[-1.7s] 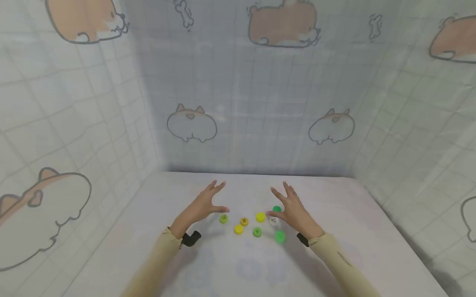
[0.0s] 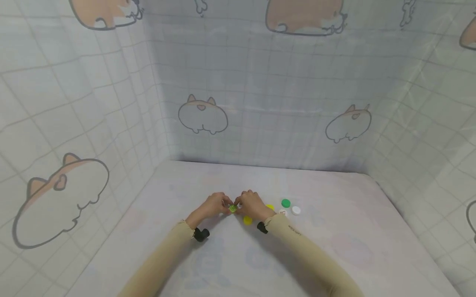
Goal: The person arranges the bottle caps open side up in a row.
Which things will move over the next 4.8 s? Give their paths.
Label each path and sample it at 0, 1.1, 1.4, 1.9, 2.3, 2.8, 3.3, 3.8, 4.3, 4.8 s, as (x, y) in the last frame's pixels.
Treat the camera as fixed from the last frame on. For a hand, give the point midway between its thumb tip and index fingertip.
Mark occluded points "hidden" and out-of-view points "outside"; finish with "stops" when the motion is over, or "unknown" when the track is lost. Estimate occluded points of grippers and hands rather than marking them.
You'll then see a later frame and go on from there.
lime green bottle cap: (232, 209) (233, 214) (232, 218) (232, 227) (233, 225) (231, 222) (230, 218) (224, 216) (222, 220) (220, 228)
left hand: (225, 211) (225, 217) (224, 220) (224, 232) (225, 229) (223, 225) (220, 220) (217, 220) (213, 224) (211, 233)
right hand: (227, 211) (228, 217) (227, 221) (227, 232) (225, 230) (224, 226) (223, 217) (219, 220) (215, 224) (214, 232)

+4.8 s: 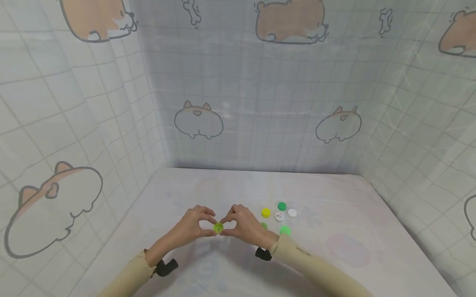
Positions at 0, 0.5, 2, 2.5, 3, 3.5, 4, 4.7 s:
lime green bottle cap: (218, 228) (220, 241) (221, 254) stops
left hand: (210, 233) (211, 245) (212, 258) (213, 257) (214, 239) (223, 222) (226, 218) (233, 218)
right hand: (212, 232) (214, 245) (215, 257) (216, 257) (225, 240) (246, 221) (250, 217) (244, 220)

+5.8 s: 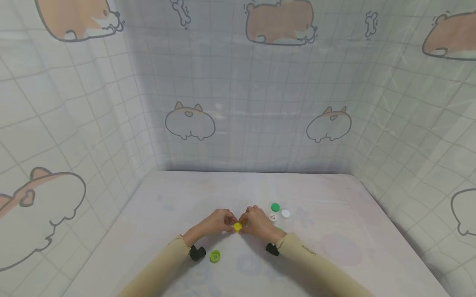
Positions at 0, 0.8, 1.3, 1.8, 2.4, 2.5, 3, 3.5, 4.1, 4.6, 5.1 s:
plain yellow bottle cap: (238, 226) (238, 225) (237, 220) (235, 218) (234, 215) (234, 215) (233, 213) (234, 215) (232, 217) (231, 220) (231, 232)
left hand: (230, 230) (229, 227) (229, 223) (227, 220) (226, 217) (226, 216) (227, 216) (226, 218) (224, 221) (223, 225) (223, 237)
right hand: (232, 230) (232, 227) (231, 222) (229, 220) (228, 214) (228, 214) (228, 215) (228, 218) (227, 221) (225, 224) (225, 236)

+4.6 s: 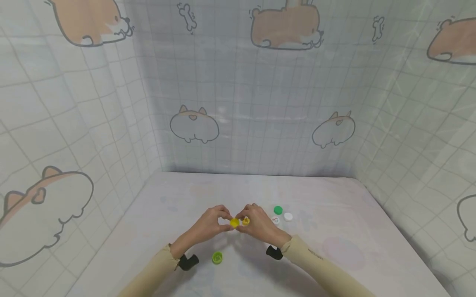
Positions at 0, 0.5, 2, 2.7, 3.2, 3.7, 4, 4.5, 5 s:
plain yellow bottle cap: (234, 223) (234, 235) (228, 257) stops
left hand: (227, 228) (227, 240) (221, 262) (222, 261) (227, 254) (233, 246) (234, 238) (236, 227) (235, 227)
right hand: (229, 227) (229, 239) (223, 260) (222, 260) (228, 255) (237, 244) (240, 235) (243, 225) (238, 227)

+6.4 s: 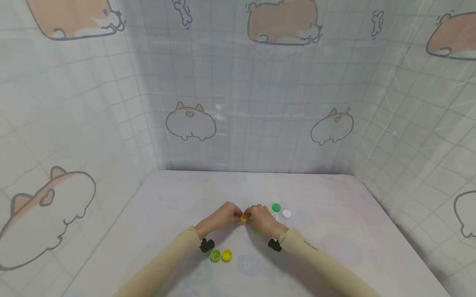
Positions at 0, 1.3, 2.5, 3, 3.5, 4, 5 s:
orange-yellow bottle cap with red print: (243, 218) (242, 212) (239, 212) (240, 214) (241, 231) (240, 246) (238, 251)
left hand: (236, 222) (234, 212) (231, 216) (232, 221) (232, 238) (232, 251) (231, 254)
right hand: (238, 221) (236, 211) (232, 215) (234, 218) (235, 236) (234, 250) (232, 254)

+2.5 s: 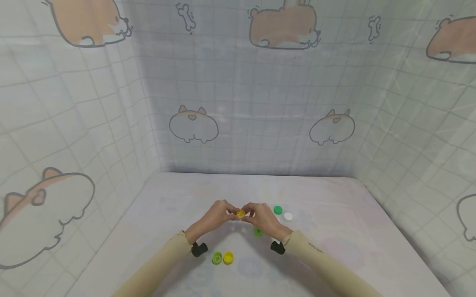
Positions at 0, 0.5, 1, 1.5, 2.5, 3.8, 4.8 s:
orange-yellow bottle cap with red print: (241, 214) (242, 216) (243, 233) (242, 248) (241, 253) (241, 253) (241, 259)
left hand: (233, 218) (235, 223) (234, 240) (235, 253) (233, 256) (236, 256) (248, 249)
right hand: (234, 217) (236, 220) (237, 238) (236, 252) (234, 256) (235, 256) (250, 248)

